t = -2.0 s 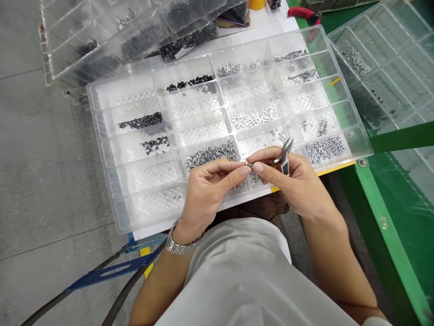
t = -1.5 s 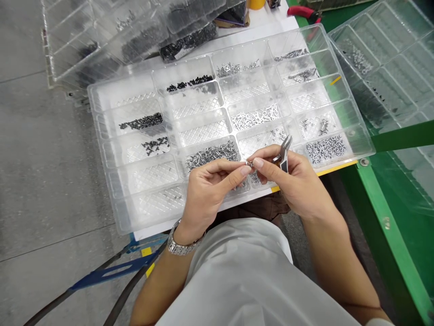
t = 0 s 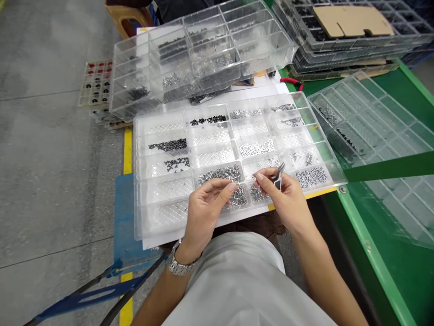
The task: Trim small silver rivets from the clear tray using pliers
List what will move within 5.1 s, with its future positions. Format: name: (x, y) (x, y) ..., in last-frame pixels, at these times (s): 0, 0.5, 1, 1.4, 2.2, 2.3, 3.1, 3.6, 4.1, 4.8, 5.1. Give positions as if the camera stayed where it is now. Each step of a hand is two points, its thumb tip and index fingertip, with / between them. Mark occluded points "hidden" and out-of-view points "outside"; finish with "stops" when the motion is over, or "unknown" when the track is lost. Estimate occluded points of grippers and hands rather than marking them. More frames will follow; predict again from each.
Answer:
small pliers with yellow handles: (279, 177) (251, 156) (226, 134) (226, 156) (273, 172) (276, 172) (285, 162) (277, 174) (273, 177) (277, 181) (284, 180)
small silver rivet: (235, 182) (216, 185) (193, 180) (202, 167) (249, 175) (253, 175) (256, 174) (269, 188) (253, 176) (251, 181) (253, 175)
left hand: (236, 186)/(235, 184) (216, 188)/(216, 187) (194, 184)/(196, 184) (199, 175)/(203, 171) (247, 177)/(249, 176) (252, 177)/(255, 176) (252, 182)/(254, 178) (263, 194)/(271, 190) (250, 184)/(253, 174) (250, 186)/(251, 179) (250, 180)/(253, 176)
right hand: (256, 176)/(255, 178) (235, 155)/(238, 162) (214, 136)/(218, 143) (205, 162)/(209, 168) (252, 172)/(248, 174) (256, 173)/(253, 175) (265, 163)/(263, 172) (264, 168)/(264, 177) (256, 173)/(257, 184) (254, 183)/(250, 184) (260, 178)/(256, 179)

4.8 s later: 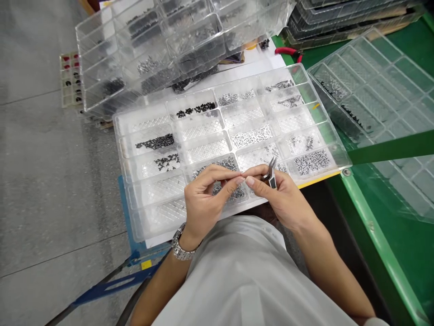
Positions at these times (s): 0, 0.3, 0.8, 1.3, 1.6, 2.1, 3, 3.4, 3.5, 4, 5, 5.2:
small pliers with yellow handles: (272, 174) (280, 173) (280, 171) (271, 174) (266, 171) (264, 165) (257, 163) stops
small silver rivet: (244, 177) (246, 170) (252, 173) (251, 157) (250, 154) stops
left hand: (244, 182)/(243, 175) (243, 176)/(245, 171) (252, 174)/(248, 176) (251, 157)/(249, 162) (250, 153)/(248, 159) stops
right hand: (247, 179)/(243, 179) (253, 173)/(250, 173) (257, 171)/(253, 172) (266, 172)/(257, 174) (269, 164)/(250, 162) (265, 161)/(259, 170) (260, 163)/(256, 174) stops

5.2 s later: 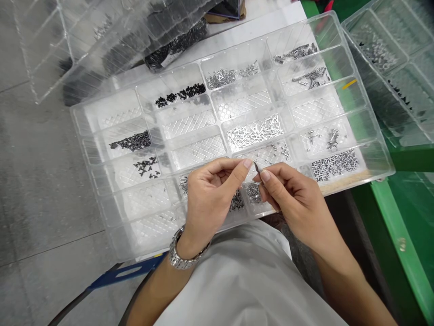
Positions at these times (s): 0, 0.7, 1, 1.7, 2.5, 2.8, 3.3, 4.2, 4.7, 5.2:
small pliers with yellow handles: (260, 174) (255, 173) (257, 167) (273, 182) (286, 173) (291, 178) (289, 184) (284, 201) (284, 199) (287, 201)
small silver rivet: (253, 161) (250, 161) (246, 158) (197, 144) (240, 194) (275, 211) (278, 201) (249, 210) (250, 201) (255, 206)
left hand: (255, 161)/(252, 168) (253, 162)/(249, 169) (247, 160)/(243, 166) (200, 146)/(201, 151) (237, 204)/(243, 194) (271, 218)/(277, 215) (272, 207)/(276, 212) (247, 213)/(252, 212) (248, 207)/(247, 204) (253, 210)/(254, 214)
right hand: (263, 175)/(259, 188) (258, 172)/(255, 189) (264, 166)/(256, 183) (272, 167)/(261, 184) (289, 155)/(280, 166) (296, 160)/(287, 171) (295, 167)/(278, 177) (259, 206)/(250, 206) (257, 203)/(252, 194) (258, 204)/(260, 206)

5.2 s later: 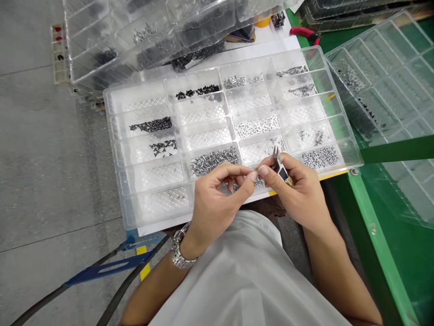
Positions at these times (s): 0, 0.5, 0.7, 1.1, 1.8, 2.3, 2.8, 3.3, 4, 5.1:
small pliers with yellow handles: (281, 168) (288, 174) (283, 179) (285, 171) (283, 159) (309, 151) (280, 140) (293, 124) (290, 129) (289, 128)
small silver rivet: (257, 172) (255, 173) (256, 179) (255, 172) (255, 163) (282, 148) (258, 142) (266, 127) stops
left hand: (255, 175)/(256, 179) (255, 177)/(252, 181) (260, 179)/(254, 181) (257, 174)/(252, 177) (255, 168)/(252, 170) (237, 163)/(235, 165) (213, 158)/(219, 163) (203, 162)/(216, 171) (223, 161)/(224, 166) (220, 161)/(211, 168)
right hand: (259, 170)/(260, 175) (263, 176)/(260, 171) (259, 183)/(255, 176) (261, 173)/(260, 171) (259, 163)/(261, 159) (283, 152)/(284, 149) (266, 142)/(268, 145) (268, 127)/(279, 134) stops

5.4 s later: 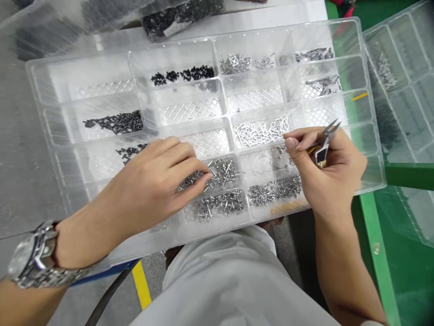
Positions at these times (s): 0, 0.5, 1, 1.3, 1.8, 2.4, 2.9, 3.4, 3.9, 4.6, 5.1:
small pliers with yellow handles: (323, 147) (335, 148) (336, 149) (337, 149) (275, 192) (273, 189) (279, 205) (245, 198) (234, 150) (234, 154) (231, 145)
small silver rivet: (284, 138) (293, 137) (295, 139) (299, 138) hidden hidden hidden hidden hidden hidden hidden
bunch of small silver rivets: (210, 172) (177, 174) (171, 179) hidden hidden hidden hidden (210, 202) (195, 175) stops
left hand: (206, 181)/(207, 180) (173, 174)/(176, 166) (167, 182)/(172, 171) (198, 199)/(196, 181) (197, 231)/(205, 218) (190, 231)/(204, 224) (225, 189)/(232, 174) (201, 157)/(228, 181) (197, 142)/(222, 151) (176, 131)/(225, 148) (198, 147)/(223, 156)
right hand: (292, 141)/(301, 152) (301, 140)/(309, 151) (299, 142)/(309, 150) (299, 143)/(309, 149) (259, 203)/(273, 205) (258, 199)/(257, 195) (258, 218)/(258, 204) (215, 209)/(200, 196) (206, 161)/(203, 156) (206, 172)/(210, 164) (204, 166)/(212, 159)

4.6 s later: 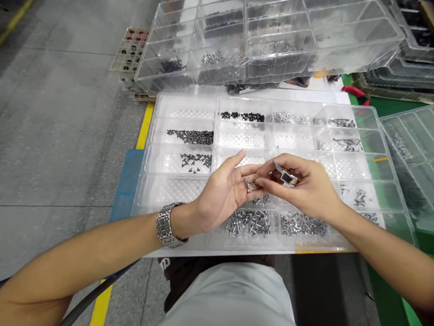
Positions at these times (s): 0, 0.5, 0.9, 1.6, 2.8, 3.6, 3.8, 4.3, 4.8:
small pliers with yellow handles: (285, 176) (286, 168) (293, 161) (298, 162) (296, 156) (297, 157) (297, 158) (296, 161) (298, 163)
bunch of small silver rivets: (250, 186) (249, 184) (268, 173) (272, 174) (277, 172) (248, 187) (246, 189) (243, 185) (243, 186)
left hand: (245, 150)/(278, 170) (257, 164)/(277, 175) (269, 174)/(278, 178) (272, 172)/(276, 178) (269, 172)/(274, 180) (265, 167)/(269, 195) (258, 170)/(276, 187) (279, 185)/(280, 186) (279, 187)/(279, 187)
right hand: (258, 184)/(262, 179) (261, 179)/(265, 176) (269, 168)/(271, 166) (268, 184)/(276, 170) (277, 169)/(276, 165) (278, 173)/(277, 167) (277, 174)/(277, 168) (276, 179)/(276, 170) (273, 181)/(277, 170)

